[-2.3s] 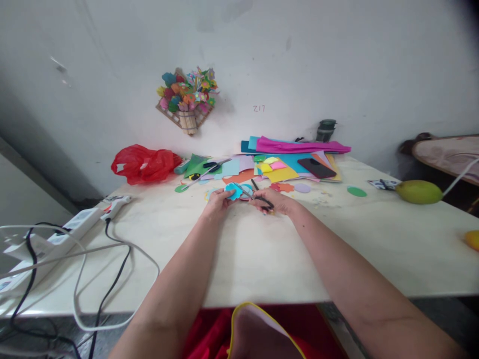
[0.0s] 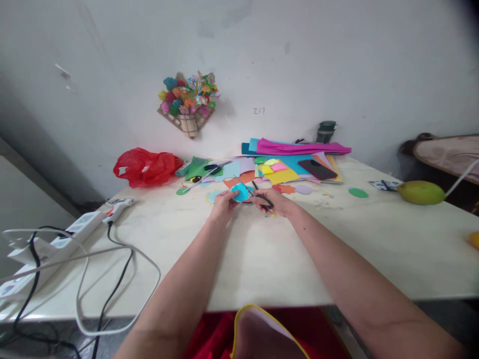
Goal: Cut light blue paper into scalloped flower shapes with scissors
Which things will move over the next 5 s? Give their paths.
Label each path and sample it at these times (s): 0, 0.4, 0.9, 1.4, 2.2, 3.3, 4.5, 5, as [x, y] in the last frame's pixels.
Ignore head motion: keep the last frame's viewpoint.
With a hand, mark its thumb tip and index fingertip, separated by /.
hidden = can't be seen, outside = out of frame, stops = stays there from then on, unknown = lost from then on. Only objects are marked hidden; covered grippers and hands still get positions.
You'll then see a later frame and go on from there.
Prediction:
light blue scalloped paper flower: [240, 192] [241, 192] [241, 191] [241, 191] [239, 191] [245, 202] [244, 200] [237, 193]
left hand: [240, 191]/[235, 194] [240, 190]/[233, 195] [240, 189]/[235, 194] [240, 189]/[235, 194] [239, 191]/[232, 195] [246, 201]/[240, 201] [247, 199]/[244, 201] [240, 192]/[237, 193]
right hand: [249, 201]/[253, 203] [247, 200]/[253, 202] [246, 200]/[252, 201] [246, 200]/[251, 202] [244, 201]/[250, 201] [251, 197]/[253, 190] [252, 197]/[253, 190] [250, 197]/[255, 201]

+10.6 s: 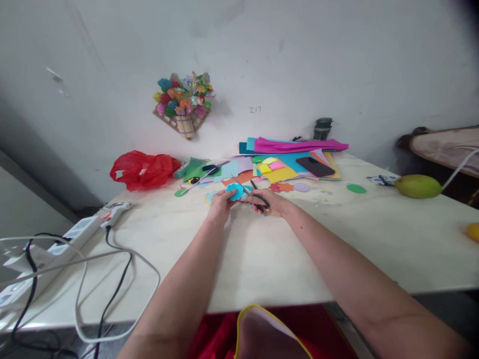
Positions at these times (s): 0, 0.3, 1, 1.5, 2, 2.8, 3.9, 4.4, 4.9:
light blue scalloped paper flower: [235, 191] [236, 193] [236, 194] [237, 191] [236, 191] [236, 190] [244, 197] [251, 195] [265, 186]
black-handled scissors: [251, 195] [254, 197] [255, 198] [254, 194] [251, 194] [247, 193] [267, 185] [276, 186] [285, 181]
left hand: [237, 190]/[234, 190] [237, 191]/[236, 190] [238, 193]/[236, 192] [238, 189]/[235, 191] [237, 188]/[234, 189] [237, 189]/[233, 192] [247, 194]/[245, 195] [257, 194]/[253, 195] [269, 184]/[264, 187]
right hand: [244, 199]/[250, 203] [246, 201]/[252, 204] [249, 203]/[254, 205] [247, 199]/[252, 202] [244, 198]/[248, 202] [238, 195]/[244, 200] [260, 191]/[265, 188] [273, 191]/[278, 188] [287, 185]/[289, 183]

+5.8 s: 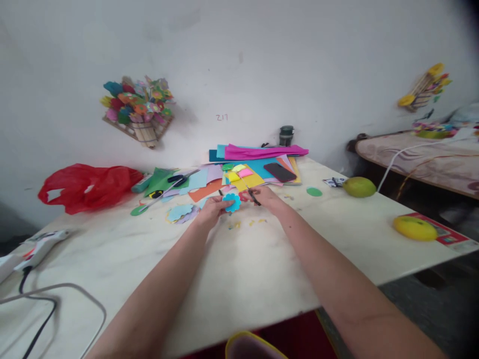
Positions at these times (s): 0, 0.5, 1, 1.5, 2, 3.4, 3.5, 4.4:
light blue scalloped paper flower: [232, 202] [226, 213] [227, 214] [222, 209] [214, 203] stops
black-handled scissors: [251, 192] [242, 194] [239, 198] [237, 196] [230, 205] stops
left hand: [236, 202]/[234, 203] [229, 211]/[227, 213] [231, 214]/[229, 214] [225, 208]/[223, 209] [217, 202]/[215, 203] stops
right hand: [242, 196]/[244, 195] [234, 196]/[236, 195] [232, 207]/[233, 199] [230, 204]/[232, 198] [225, 209]/[230, 213] [222, 214]/[228, 214] stops

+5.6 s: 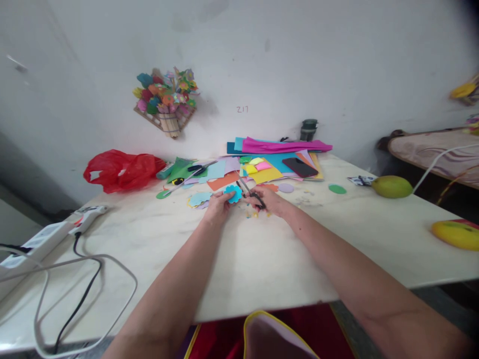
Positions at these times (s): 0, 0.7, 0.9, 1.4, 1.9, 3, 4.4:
light blue scalloped paper flower: [234, 193] [242, 202] [239, 198] [242, 202] [245, 206] [232, 193] [233, 194]
left hand: [237, 192]/[235, 192] [246, 201]/[244, 202] [242, 198]/[240, 199] [245, 202]/[243, 202] [249, 206]/[246, 206] [235, 192]/[233, 192] [235, 193]/[234, 193]
right hand: [244, 202]/[248, 198] [248, 195]/[250, 187] [249, 193]/[250, 188] [250, 195]/[250, 186] [248, 198]/[249, 188] [244, 205]/[248, 203] [244, 207]/[247, 204]

